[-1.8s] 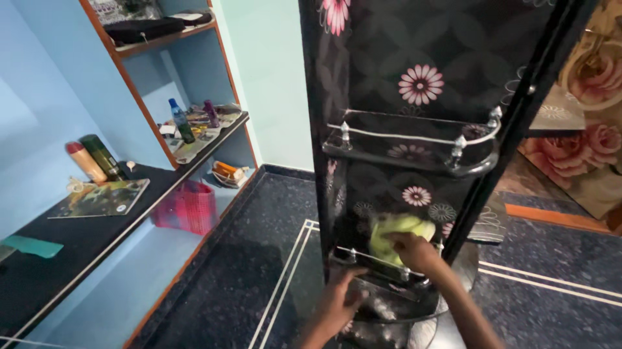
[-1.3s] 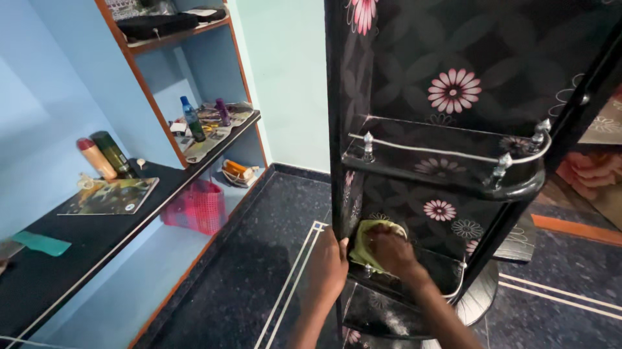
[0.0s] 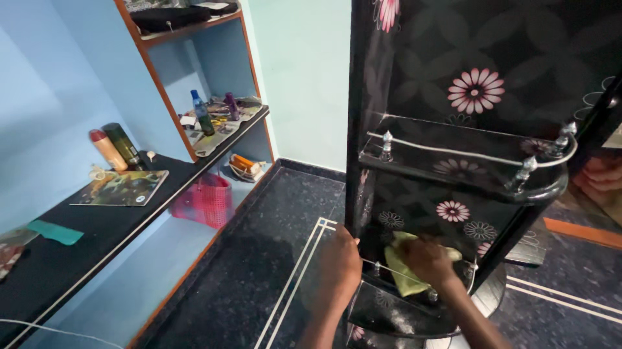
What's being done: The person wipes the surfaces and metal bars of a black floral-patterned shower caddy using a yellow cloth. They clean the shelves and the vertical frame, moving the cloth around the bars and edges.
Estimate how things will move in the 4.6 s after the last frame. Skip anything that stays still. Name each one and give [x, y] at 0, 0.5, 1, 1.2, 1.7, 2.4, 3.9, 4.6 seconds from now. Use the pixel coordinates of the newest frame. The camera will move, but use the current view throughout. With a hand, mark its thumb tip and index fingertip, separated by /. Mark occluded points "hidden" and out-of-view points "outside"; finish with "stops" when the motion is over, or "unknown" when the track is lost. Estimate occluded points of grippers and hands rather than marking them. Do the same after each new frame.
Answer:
yellow cloth: [410, 263] [427, 268] [405, 268] [407, 262] [408, 259] [372, 276] [394, 268] [397, 278]
left hand: [350, 239]/[345, 235] [350, 240]/[346, 230] [349, 241]/[342, 236] [352, 259]/[342, 249] [432, 292]/[434, 251] [424, 306]/[423, 260] [430, 274]/[425, 258] [435, 272]/[421, 276]
right hand: [397, 252]/[404, 245] [419, 260]/[425, 259] [400, 262]/[397, 245] [407, 262]/[411, 258] [452, 256]/[444, 246] [440, 256]/[432, 248] [424, 297]/[437, 274] [417, 301]/[432, 288]

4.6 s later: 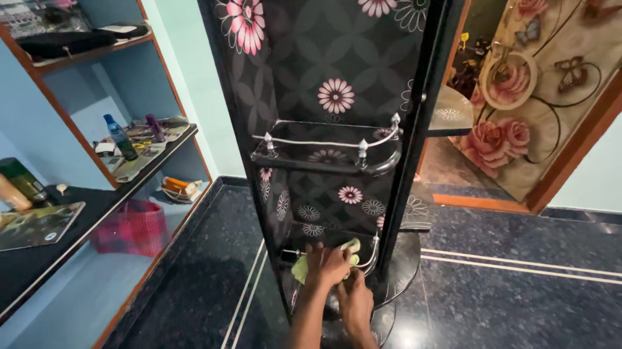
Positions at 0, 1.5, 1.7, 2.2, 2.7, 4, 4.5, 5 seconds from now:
yellow cloth: [321, 264] [362, 271] [369, 256] [365, 267] [364, 266] [318, 256] [330, 254] [328, 260]
left hand: [351, 251]/[342, 258] [352, 245]/[338, 262] [352, 245]/[345, 256] [358, 245]/[352, 245] [351, 253]/[348, 240] [351, 240]/[355, 236] [367, 239]/[364, 232] [363, 245]/[362, 241]
right hand: [340, 280]/[353, 267] [371, 273]/[367, 259] [367, 271]/[364, 254] [361, 271]/[366, 264] [376, 241]/[366, 244] [371, 254]/[376, 240] [375, 258]/[394, 247] [367, 257]/[378, 246]

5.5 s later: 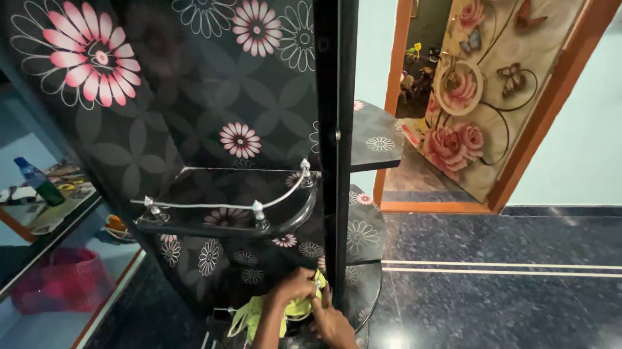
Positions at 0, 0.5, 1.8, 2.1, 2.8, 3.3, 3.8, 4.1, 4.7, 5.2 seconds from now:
yellow cloth: [277, 308] [278, 307] [246, 289] [261, 307] [252, 321] [268, 280] [291, 312] [289, 307] [282, 309] [276, 314]
left hand: [316, 290]/[324, 287] [316, 289]/[315, 286] [260, 289]/[253, 285] [263, 290]/[262, 284] [220, 293]/[223, 277] [161, 276]/[115, 264] [179, 255]/[163, 256] [182, 253]/[167, 257] [179, 254]/[164, 252] [179, 251]/[163, 251]
right hand: [316, 311]/[315, 288] [321, 309]/[321, 283] [328, 311]/[328, 286] [330, 310]/[322, 289] [276, 296]/[269, 285] [280, 262]/[291, 253] [250, 310]/[262, 292] [248, 301]/[249, 292] [236, 303]/[237, 297] [224, 306]/[226, 299]

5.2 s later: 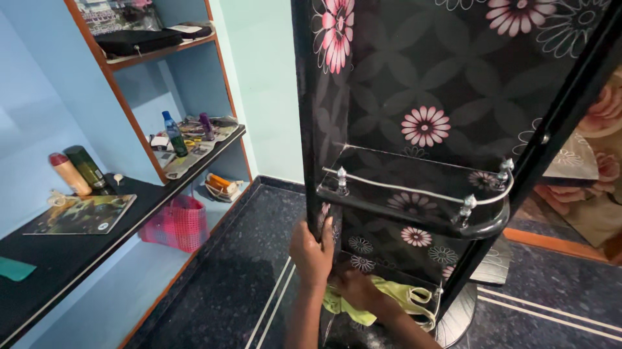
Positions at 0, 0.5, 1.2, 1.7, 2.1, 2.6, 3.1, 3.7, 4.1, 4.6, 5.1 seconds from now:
yellow cloth: [381, 299] [401, 318] [394, 308] [387, 302] [391, 314] [451, 300] [440, 288] [434, 234] [440, 230] [459, 253] [451, 218]
left hand: [330, 220]/[313, 216] [331, 222]/[317, 220] [332, 222]/[315, 223] [331, 233]/[310, 231] [333, 315]/[322, 298] [412, 337]/[404, 309] [396, 316]/[394, 303] [440, 258]/[428, 230] [419, 255]/[420, 207] [439, 279]/[444, 223] [433, 249]/[428, 194]
right hand: [333, 278]/[332, 273] [364, 298]/[365, 300] [366, 282]/[367, 275] [376, 291]/[386, 290] [384, 314]/[391, 304] [472, 305]/[474, 287] [494, 285]/[493, 263] [453, 220]/[476, 159] [476, 254]/[504, 193] [483, 267]/[508, 200] [462, 256]/[499, 210]

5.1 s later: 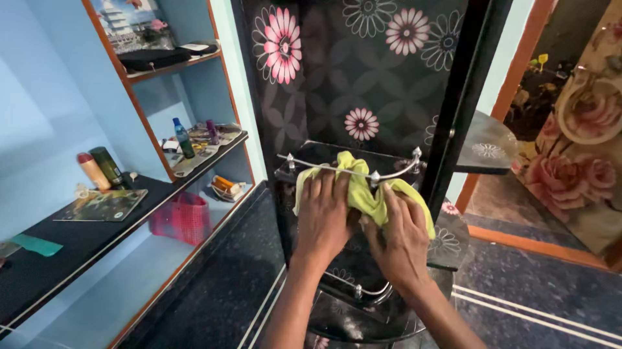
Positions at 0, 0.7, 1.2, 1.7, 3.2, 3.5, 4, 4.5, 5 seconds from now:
yellow cloth: [362, 190] [360, 204] [355, 194] [363, 196] [356, 192] [362, 207] [362, 176] [358, 163] [298, 161]
left hand: [355, 218]/[346, 172] [346, 230]/[352, 189] [336, 206]/[338, 161] [345, 216]/[348, 173] [355, 221]/[356, 165] [345, 232]/[352, 187] [342, 188]/[340, 169] [344, 199]/[331, 157] [304, 173]/[288, 137]
right hand: [366, 218]/[389, 181] [367, 220]/[375, 187] [362, 227]/[383, 189] [384, 222]/[391, 198] [357, 205]/[371, 188] [369, 232]/[381, 212] [366, 170]/[378, 165] [372, 182]/[372, 135] [305, 162]/[292, 165]

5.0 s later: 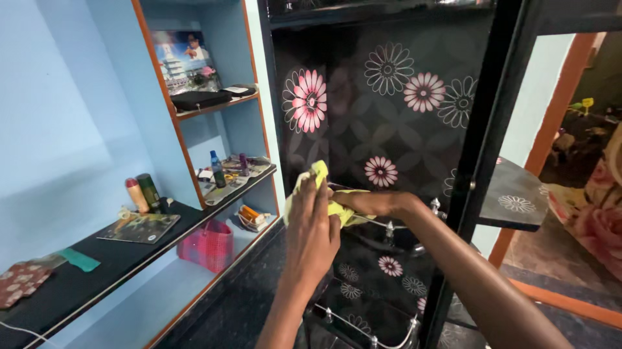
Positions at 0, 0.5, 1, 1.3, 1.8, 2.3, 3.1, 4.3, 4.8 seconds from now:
yellow cloth: [328, 202] [350, 206] [384, 223] [379, 213] [386, 226] [399, 231] [482, 243] [440, 224] [434, 222]
left hand: [334, 214]/[321, 180] [348, 216]/[341, 217] [388, 216]/[383, 222] [366, 207]/[361, 200] [371, 206]/[365, 197] [374, 205]/[365, 201] [499, 284]/[475, 239] [439, 249]/[430, 214] [438, 262]/[437, 218]
right hand: [334, 202]/[322, 203] [358, 213]/[359, 213] [399, 216]/[410, 212] [408, 211]/[411, 206] [368, 212]/[386, 220] [378, 202]/[402, 217] [496, 203]/[492, 180] [444, 218]/[447, 206] [449, 219]/[452, 216]

